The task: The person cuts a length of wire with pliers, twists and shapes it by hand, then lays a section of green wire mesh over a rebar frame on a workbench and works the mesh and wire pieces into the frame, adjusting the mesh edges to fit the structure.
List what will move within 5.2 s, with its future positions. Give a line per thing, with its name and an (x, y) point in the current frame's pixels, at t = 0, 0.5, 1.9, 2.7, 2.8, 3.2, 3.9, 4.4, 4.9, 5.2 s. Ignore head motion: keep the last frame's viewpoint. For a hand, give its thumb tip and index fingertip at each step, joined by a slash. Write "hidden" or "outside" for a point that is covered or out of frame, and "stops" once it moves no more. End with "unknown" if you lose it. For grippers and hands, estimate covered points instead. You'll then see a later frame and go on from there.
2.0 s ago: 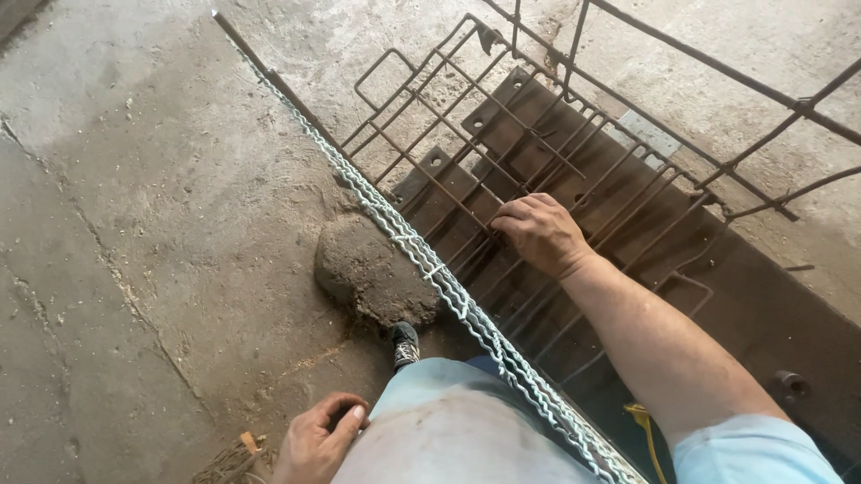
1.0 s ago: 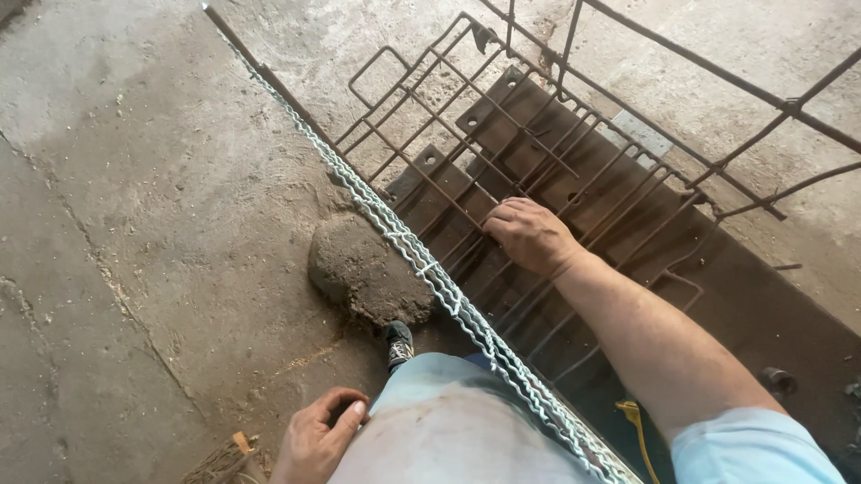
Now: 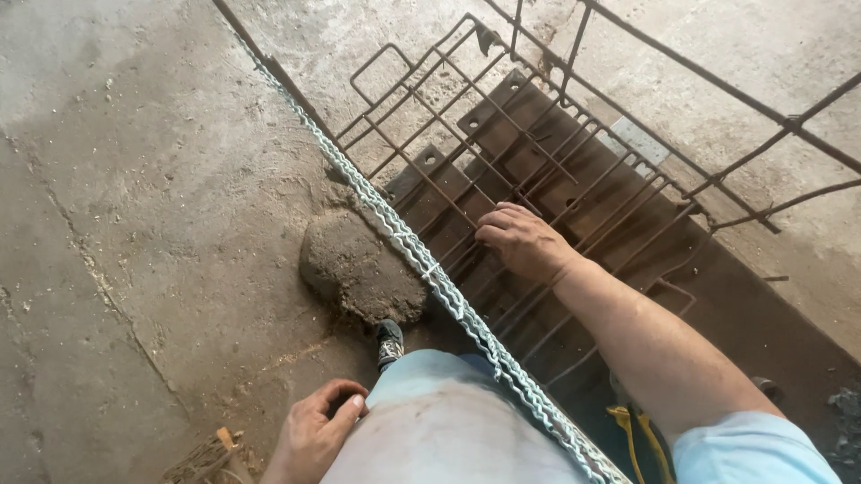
left hand: (359, 400)/(367, 399) (362, 391)/(372, 393) (364, 391)/(374, 394) (369, 384)/(380, 388) (370, 384)/(381, 387) (369, 383)/(380, 385) (371, 384)/(384, 385) (364, 386)/(382, 385) (359, 394)/(385, 384) (359, 397)/(383, 390)
right hand: (484, 240)/(477, 237) (488, 241)/(477, 238) (485, 234)/(485, 228) (486, 226)/(479, 217) (484, 226)/(478, 216) (488, 229)/(478, 218) (483, 249)/(482, 214) (476, 237)/(499, 242) (476, 233)/(496, 238) (472, 231)/(492, 233)

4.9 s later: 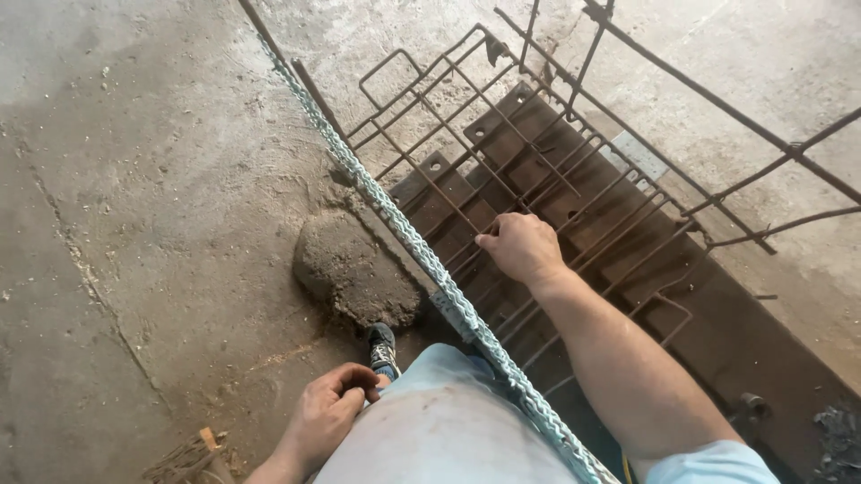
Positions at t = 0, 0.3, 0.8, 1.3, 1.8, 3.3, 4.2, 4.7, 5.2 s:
left hand: (356, 394)/(382, 385) (356, 397)/(381, 391) (351, 397)/(379, 392) (352, 392)/(379, 386) (348, 398)/(372, 387) (339, 400)/(366, 384) (348, 394)/(375, 382) (346, 399)/(367, 391) (388, 383)/(405, 377)
right hand: (478, 237)/(497, 243) (475, 235)/(494, 238) (481, 232)/(487, 251) (494, 242)/(484, 235) (488, 246)/(486, 237) (485, 251)/(500, 254) (480, 241)/(495, 251) (483, 238)/(495, 253) (574, 313)/(581, 291)

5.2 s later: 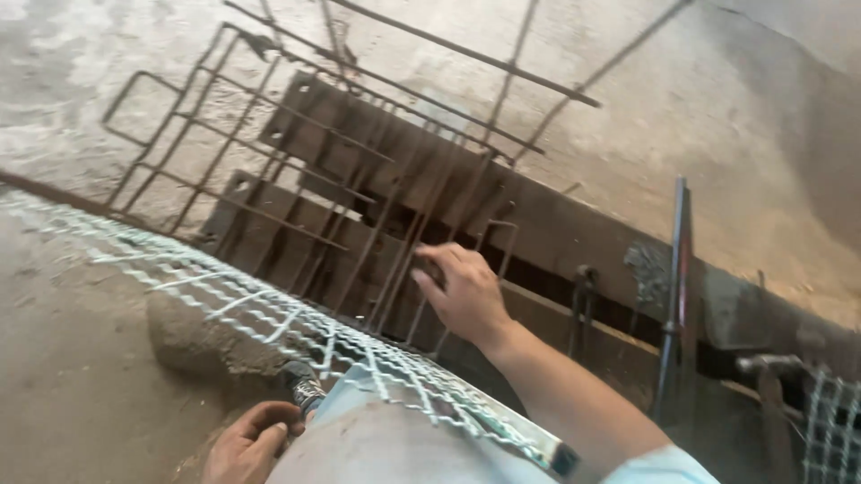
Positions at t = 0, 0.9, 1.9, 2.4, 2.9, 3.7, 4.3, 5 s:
long-handled steel end-cutting pincers: (580, 323) (580, 323) (653, 380) (499, 295) (41, 43) hidden hidden hidden
left hand: (279, 429)/(297, 413) (331, 426)/(346, 421) (319, 443)/(337, 437) (206, 412)/(219, 404) outside outside outside outside
right hand: (417, 274)/(418, 252) (567, 343)/(591, 311) (635, 360)/(625, 317) unknown

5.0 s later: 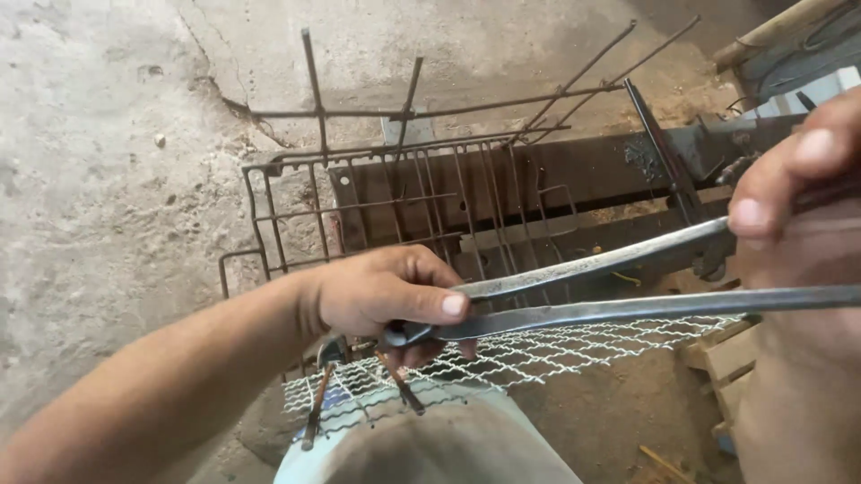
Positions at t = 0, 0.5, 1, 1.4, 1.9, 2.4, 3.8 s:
long-handled steel end-cutting pincers: (592, 290) (617, 200) (588, 177) (540, 191) (490, 232) (484, 238) (471, 251)
left hand: (461, 312)/(466, 351) (573, 289)/(590, 283) (580, 263)/(580, 275) (503, 259)/(495, 264) (476, 259)/(507, 235) (457, 258)/(500, 221) (487, 263)/(497, 254)
right hand: outside/(826, 166) outside/(717, 30) (650, 18)/(634, 34) (592, 120)/(583, 81) (541, 203)/(543, 202) (548, 220)/(538, 217) (503, 237)/(517, 246)

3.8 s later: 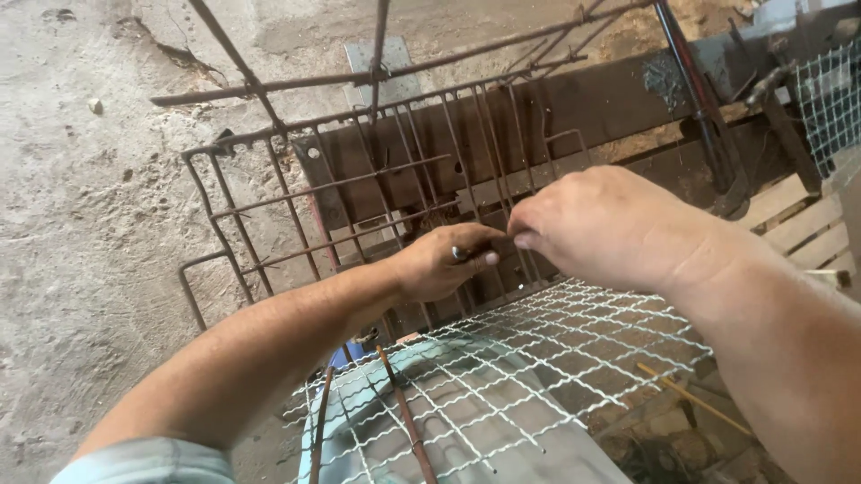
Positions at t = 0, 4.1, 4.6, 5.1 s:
long-handled steel end-cutting pincers: (478, 249) hidden (528, 277) (533, 267)
right hand: (520, 241)/(537, 246) (503, 276)/(542, 292) (538, 314)/(516, 257) (583, 282)/(568, 274)

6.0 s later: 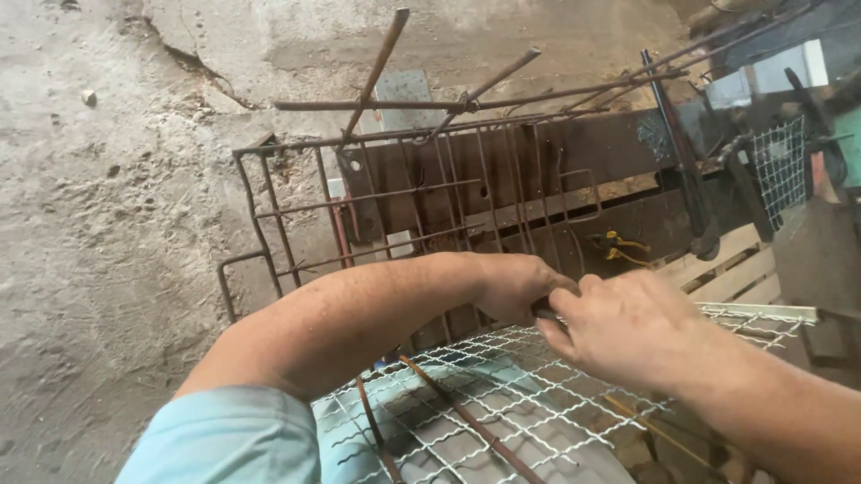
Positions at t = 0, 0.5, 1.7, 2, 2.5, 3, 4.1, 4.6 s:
long-handled steel end-cutting pincers: (546, 307) hidden (505, 304) (461, 296) (463, 282) (422, 300) outside outside
left hand: (535, 317)/(561, 308) (499, 328)/(515, 310) (510, 307)/(539, 263) (484, 296)/(511, 253) (478, 283)/(503, 245) (415, 309)/(458, 285) outside outside
right hand: (540, 325)/(567, 307) (495, 334)/(522, 328) (549, 316)/(550, 280) (624, 332)/(615, 287) (743, 409)/(738, 378) (653, 416)/(641, 382) (464, 279)/(460, 270) (455, 281)/(458, 271)

